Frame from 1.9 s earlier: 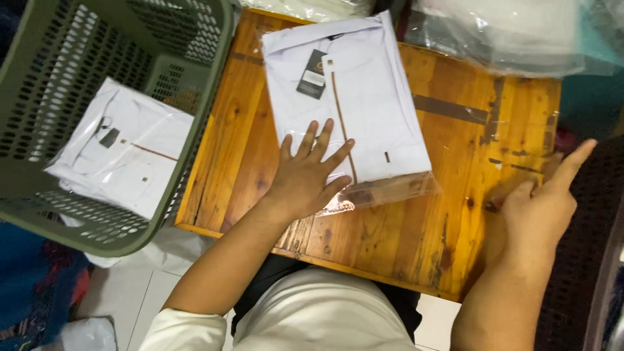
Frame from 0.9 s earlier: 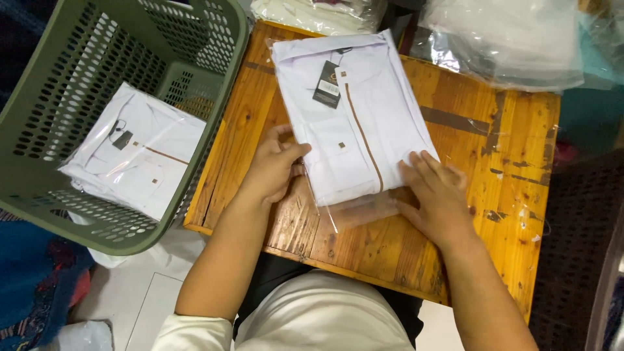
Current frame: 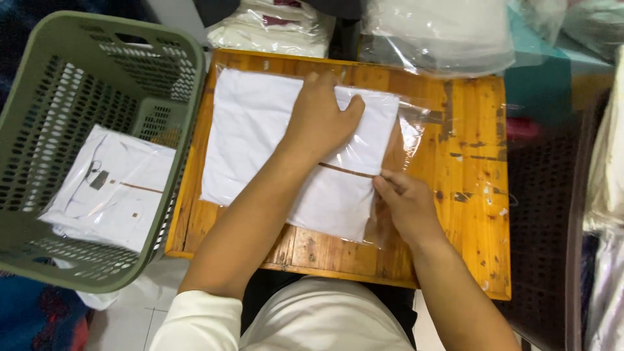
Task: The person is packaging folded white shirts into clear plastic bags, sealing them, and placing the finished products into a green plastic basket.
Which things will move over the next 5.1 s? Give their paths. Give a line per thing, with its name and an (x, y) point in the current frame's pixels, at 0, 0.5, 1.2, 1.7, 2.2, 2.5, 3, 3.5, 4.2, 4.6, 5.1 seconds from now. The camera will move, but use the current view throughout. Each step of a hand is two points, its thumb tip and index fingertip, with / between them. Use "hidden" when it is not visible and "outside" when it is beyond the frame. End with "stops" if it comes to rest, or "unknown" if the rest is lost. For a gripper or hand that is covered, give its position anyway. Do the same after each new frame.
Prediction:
bagged white shirt with brown stripe: (300, 154) (302, 157) (306, 164) (308, 159) (301, 161) (302, 160) (313, 192) (338, 217) (340, 210) (337, 208) (338, 201)
left hand: (356, 97)/(339, 87) (349, 121)/(340, 90) (320, 178)/(309, 133) (375, 185)/(370, 132) (377, 190)/(371, 136) (380, 167)/(377, 135) (371, 133)/(343, 120) (303, 125)/(302, 111) (287, 116)/(288, 120) (294, 119)/(292, 113) (292, 118)/(288, 110)
right hand: (375, 180)/(371, 171) (383, 159)/(380, 155) (374, 154)/(384, 150) (368, 159)/(380, 150) (376, 151)/(383, 147) (396, 151)/(407, 147) (377, 156)/(382, 140) (395, 138)/(405, 126) (344, 156)/(341, 138) (334, 158)/(332, 138) (400, 121)/(410, 98)

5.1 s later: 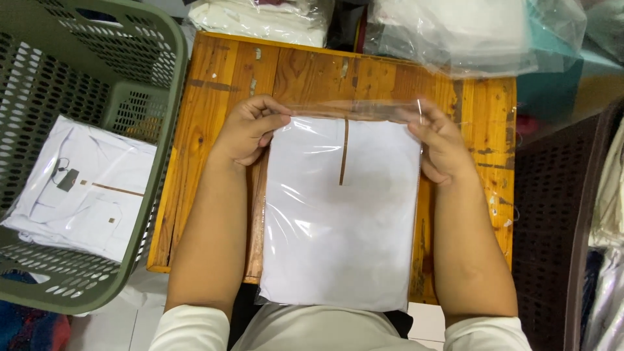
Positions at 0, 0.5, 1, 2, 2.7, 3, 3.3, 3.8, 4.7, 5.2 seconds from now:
bagged white shirt with brown stripe: (339, 210) (338, 216) (336, 220) stops
left hand: (291, 119)/(287, 110) (290, 122)/(288, 113) (280, 130)/(280, 123) (284, 137)/(285, 126) (274, 147)/(277, 148) (263, 166)/(271, 152) (284, 154)/(276, 146) (325, 150)/(330, 137) (322, 150)/(327, 149) (302, 172)/(308, 147)
right hand: (410, 125)/(420, 99) (399, 130)/(400, 121) (396, 131)/(388, 129) (397, 137)/(387, 134) (389, 148)/(384, 144) (390, 159)/(383, 150) (383, 155)/(387, 152) (351, 141)/(345, 137) (357, 151)/(351, 143) (361, 177)/(361, 149)

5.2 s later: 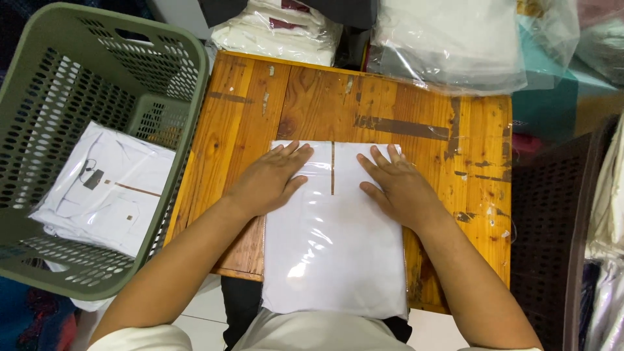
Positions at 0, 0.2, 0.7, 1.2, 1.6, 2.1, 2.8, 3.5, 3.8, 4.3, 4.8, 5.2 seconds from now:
bagged white shirt with brown stripe: (335, 226) (335, 228) (336, 229) (334, 228) (334, 229) (334, 226) (334, 220) (344, 220) (339, 217) (338, 172) (316, 190) (316, 189)
left hand: (305, 177)/(312, 155) (294, 173)/(299, 157) (317, 156)/(313, 132) (342, 174)/(344, 148) (320, 173)/(308, 148) (306, 169)/(285, 146) (290, 153)/(274, 131) (281, 135)/(284, 137) (273, 146)/(282, 132) (159, 188)/(226, 142) (258, 244)/(247, 193) (254, 200)/(242, 184)
right hand: (360, 184)/(361, 158) (364, 185)/(367, 156) (360, 174)/(380, 138) (341, 182)/(363, 150) (345, 183)/(376, 153) (354, 181)/(370, 152) (370, 160)/(379, 142) (424, 157)/(416, 165) (418, 175)/(413, 155) (575, 208)/(447, 188) (390, 210)/(397, 182) (381, 203)/(393, 193)

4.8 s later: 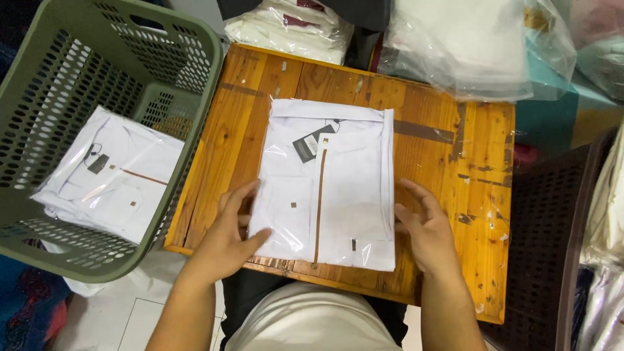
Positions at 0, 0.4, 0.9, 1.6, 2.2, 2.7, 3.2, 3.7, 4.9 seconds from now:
bagged white shirt with brown stripe: (327, 183) (324, 183) (326, 181) (327, 178) (325, 181) (326, 184) (324, 182) (228, 150) (100, 179)
left hand: (266, 233)/(258, 182) (262, 191)/(251, 175) (308, 203)/(292, 167) (327, 137)/(320, 118) (325, 137)/(322, 120) (297, 138)/(285, 118) (266, 184)/(260, 178) (169, 210)/(174, 180) (94, 209)/(69, 225)
right hand: (397, 206)/(405, 180) (387, 200)/(398, 191) (358, 205)/(377, 171) (326, 144)/(338, 119) (326, 148)/(335, 122) (360, 142)/(371, 119) (376, 189)/(387, 184) (307, 141)/(310, 115) (138, 155)/(150, 128)

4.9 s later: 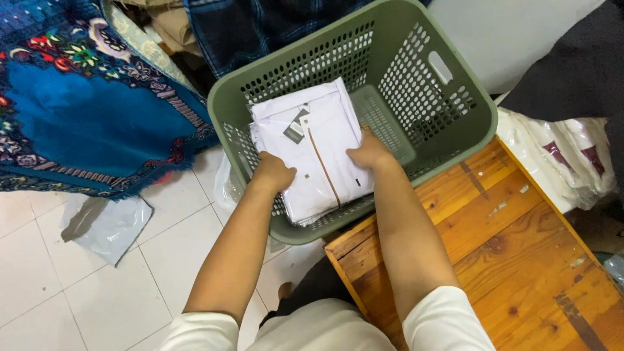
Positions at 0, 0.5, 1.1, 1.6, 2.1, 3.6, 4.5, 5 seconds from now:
left hand: (295, 169)/(266, 161) (286, 174)/(269, 167) (252, 162)/(219, 145) (267, 182)/(238, 148) (273, 176)/(242, 143) (345, 204)/(342, 179) (403, 255)/(382, 205) outside
right hand: (345, 151)/(364, 132) (332, 151)/(347, 136) (370, 122)/(381, 109) (356, 201)/(362, 185) (357, 220)/(367, 203) (440, 243)/(458, 222) (444, 310)/(463, 284) outside

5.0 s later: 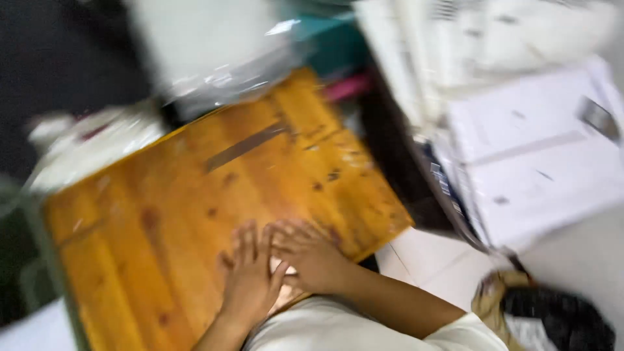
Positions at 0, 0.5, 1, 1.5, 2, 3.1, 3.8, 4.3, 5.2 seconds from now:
bagged white shirt with pen mark: (541, 156) (541, 156) (538, 197) (394, 191) (300, 234) (275, 214) (276, 213) (273, 210) (265, 204)
left hand: (288, 262)/(269, 228) (475, 234)/(496, 222) (503, 205)/(548, 203) (427, 192)/(438, 193) (261, 228)/(260, 227) (193, 218)/(175, 198) (188, 218)/(172, 201) (184, 219)/(169, 201) (182, 217)/(163, 201)
right hand: (277, 280)/(267, 246) (505, 225)/(565, 211) (514, 238)/(545, 224) (523, 213)/(562, 201) (354, 186)/(362, 184) (334, 165)/(326, 167) (327, 163)/(313, 168) (333, 162)/(331, 161) (344, 168)/(341, 161)

